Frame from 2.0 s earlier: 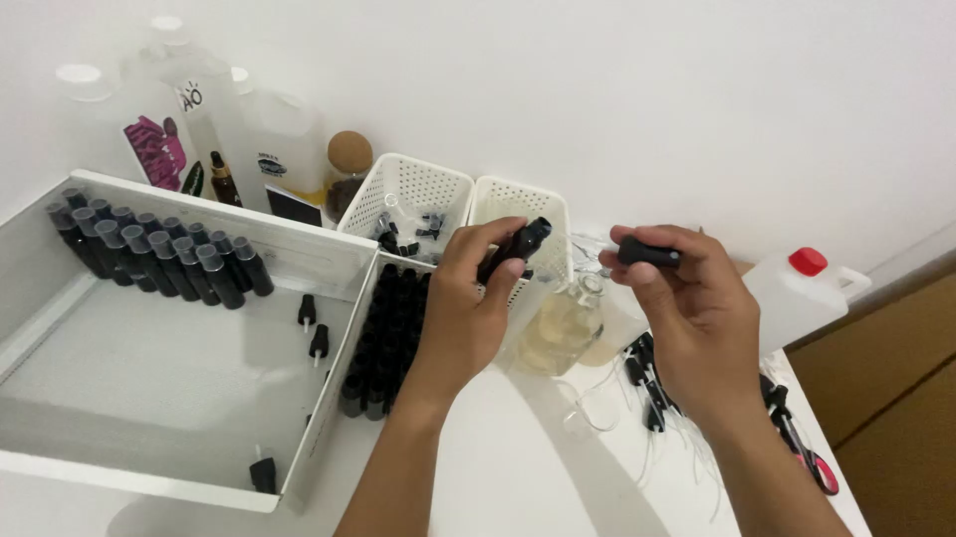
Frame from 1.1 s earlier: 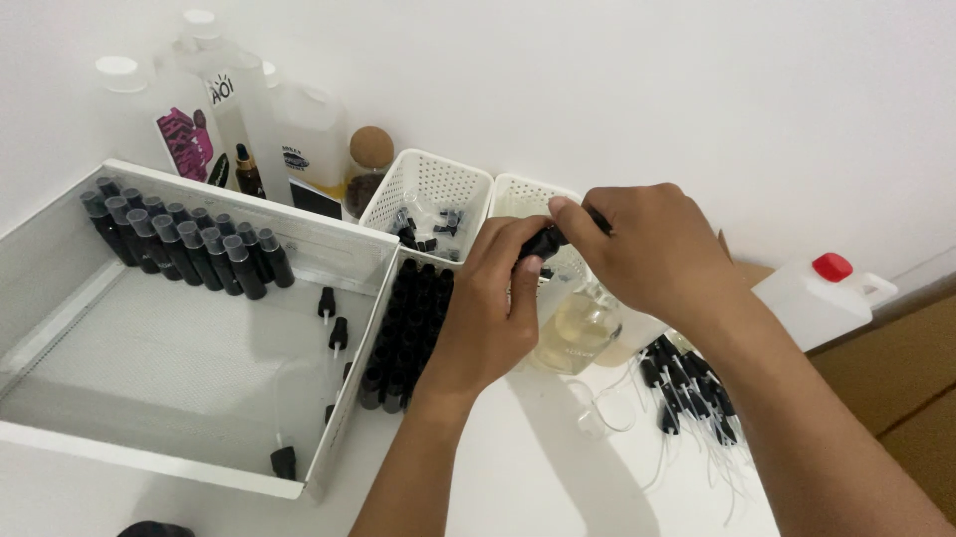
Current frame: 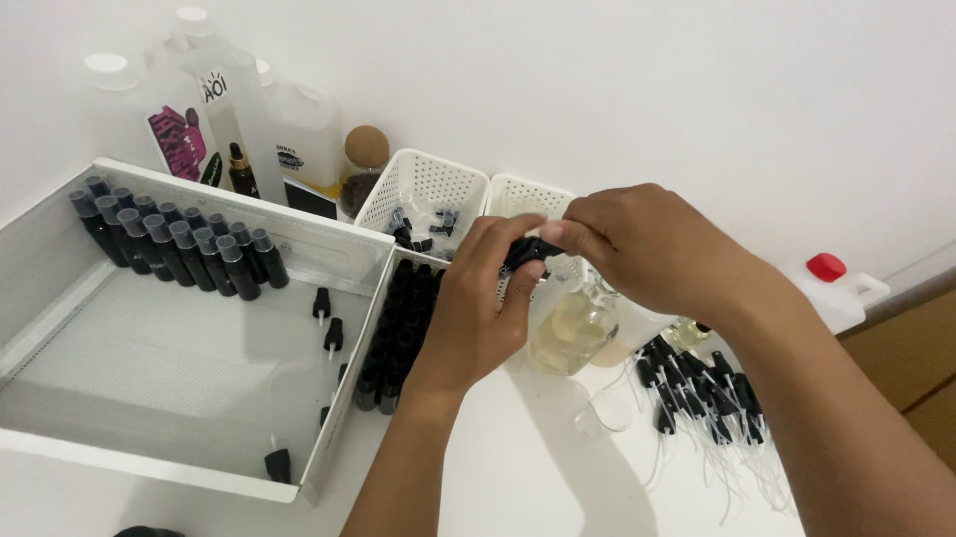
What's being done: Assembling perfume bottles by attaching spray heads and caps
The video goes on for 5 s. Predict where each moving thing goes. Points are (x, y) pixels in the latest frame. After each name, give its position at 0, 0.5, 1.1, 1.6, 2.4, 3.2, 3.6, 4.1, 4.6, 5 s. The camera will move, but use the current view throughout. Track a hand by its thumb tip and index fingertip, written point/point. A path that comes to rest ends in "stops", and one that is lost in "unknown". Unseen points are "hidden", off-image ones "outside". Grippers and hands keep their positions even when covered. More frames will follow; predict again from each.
black perfume bottle: (520, 254) (513, 247) (504, 252) (498, 245) (509, 242) (520, 248) (506, 242) (531, 253) (648, 270) (668, 267)
black spray head: (553, 243) (538, 234) (536, 236) (536, 216) (535, 209) (535, 202) (524, 196) (517, 189) (666, 205) (683, 198)
left hand: (536, 258)/(543, 222) (535, 250)/(535, 227) (537, 257)/(523, 221) (518, 241)/(521, 226) (514, 244)/(529, 238) (531, 251)/(535, 254) (524, 243)/(505, 210) (529, 241)/(552, 214) (471, 201)/(478, 199) (435, 212)/(431, 209)
right hand: (548, 224)/(597, 266) (535, 188)/(541, 255) (533, 212)/(580, 262) (541, 225)/(526, 216) (530, 233)/(532, 221) (519, 218)/(510, 218) (497, 211)/(491, 208) (536, 288)/(535, 231) (658, 294)/(668, 267) (682, 289)/(662, 268)

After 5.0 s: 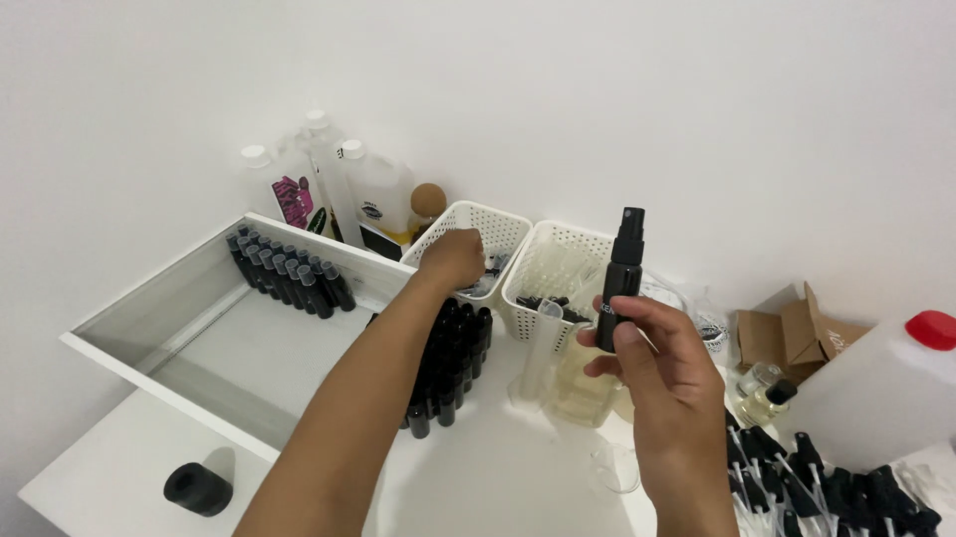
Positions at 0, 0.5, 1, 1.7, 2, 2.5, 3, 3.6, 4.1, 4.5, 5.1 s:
black perfume bottle: (617, 304) (596, 297) (601, 295) (548, 314) (554, 317) (584, 307) (587, 308) (506, 305) (336, 307) stops
black spray head: (629, 236) (601, 234) (605, 231) (540, 251) (544, 256) (582, 250) (586, 265) (419, 278) (340, 285) hidden hidden
small clear cap: hidden hidden hidden (510, 235) (515, 227) (581, 227) (582, 248) (413, 270) (340, 280) hidden hidden
left hand: (476, 256)/(477, 254) (468, 271)/(471, 270) (477, 258)/(483, 236) (497, 235)/(530, 234) (497, 220)/(530, 220) (593, 208)/(613, 191) (579, 226)/(602, 253) (502, 259)/(515, 297) (347, 289)/(339, 294) (316, 298)/(330, 287) (313, 293)/(323, 275)
right hand: (627, 328)/(615, 306) (606, 325)/(592, 298) (612, 323)/(601, 296) (546, 339)/(534, 317) (559, 340)/(544, 324) (596, 328)/(617, 315) (602, 338)/(632, 332) (702, 342)/(718, 328) (747, 342)/(785, 311) (760, 343)/(786, 315) (764, 350)/(776, 326)

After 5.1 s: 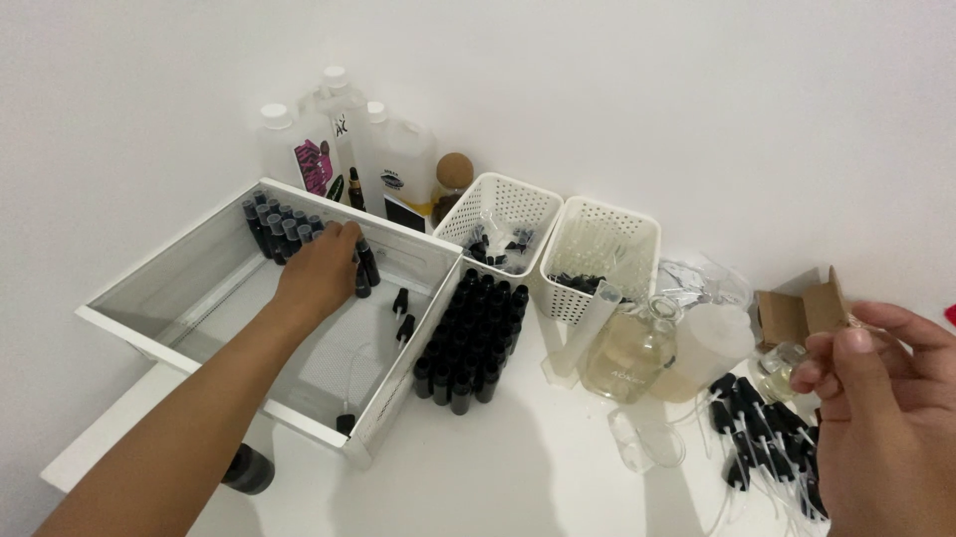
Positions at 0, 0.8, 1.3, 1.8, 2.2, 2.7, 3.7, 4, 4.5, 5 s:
glass bottle of yellowish liquid: (630, 351) (630, 351) (630, 351) (630, 351) (625, 361) (708, 360) (673, 381) (679, 381) stops
left hand: (344, 265)/(354, 246) (571, 412)/(557, 367) (564, 385)/(553, 351) (556, 388)/(551, 354) (557, 387)/(551, 355) (564, 395)/(556, 358) (571, 396)/(562, 367) (573, 396)/(563, 371) (564, 396)/(562, 365) (563, 396)/(562, 368)
right hand: (851, 335)/(866, 312) (768, 331)/(776, 304) (628, 373)/(687, 308) (608, 373)/(672, 335) (592, 378)/(675, 347) (684, 374)/(769, 337) (646, 391)/(658, 312) (655, 389)/(661, 310) (660, 391)/(656, 306) (663, 392)/(660, 308)

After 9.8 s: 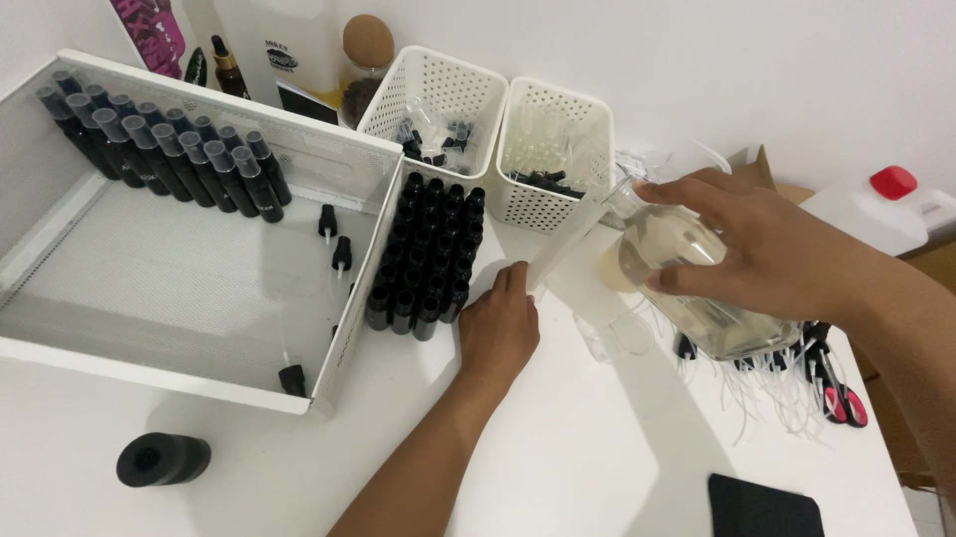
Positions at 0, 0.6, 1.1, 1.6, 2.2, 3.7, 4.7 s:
glass bottle of yellowish liquid: (701, 279) (701, 279) (701, 280) (701, 280) (700, 280) (701, 279) (672, 276)

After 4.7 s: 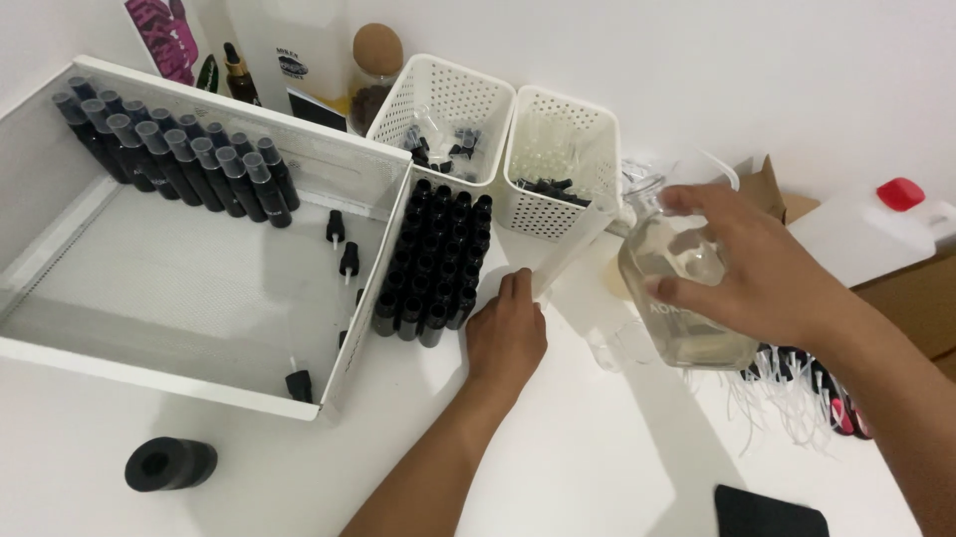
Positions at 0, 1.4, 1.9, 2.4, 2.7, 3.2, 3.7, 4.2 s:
glass bottle of yellowish liquid: (680, 286) (601, 266) stops
white plastic squeeze bottle: (617, 274) (617, 274) (617, 274) (686, 246) (738, 251) (708, 311) (701, 316) (704, 319)
right hand: (656, 287)/(661, 202) (596, 280)/(646, 215) (640, 260)/(666, 237) (650, 272)/(691, 236) (701, 278)/(740, 248) (688, 347)/(734, 291) (673, 353)/(730, 293) (678, 352)/(737, 298)

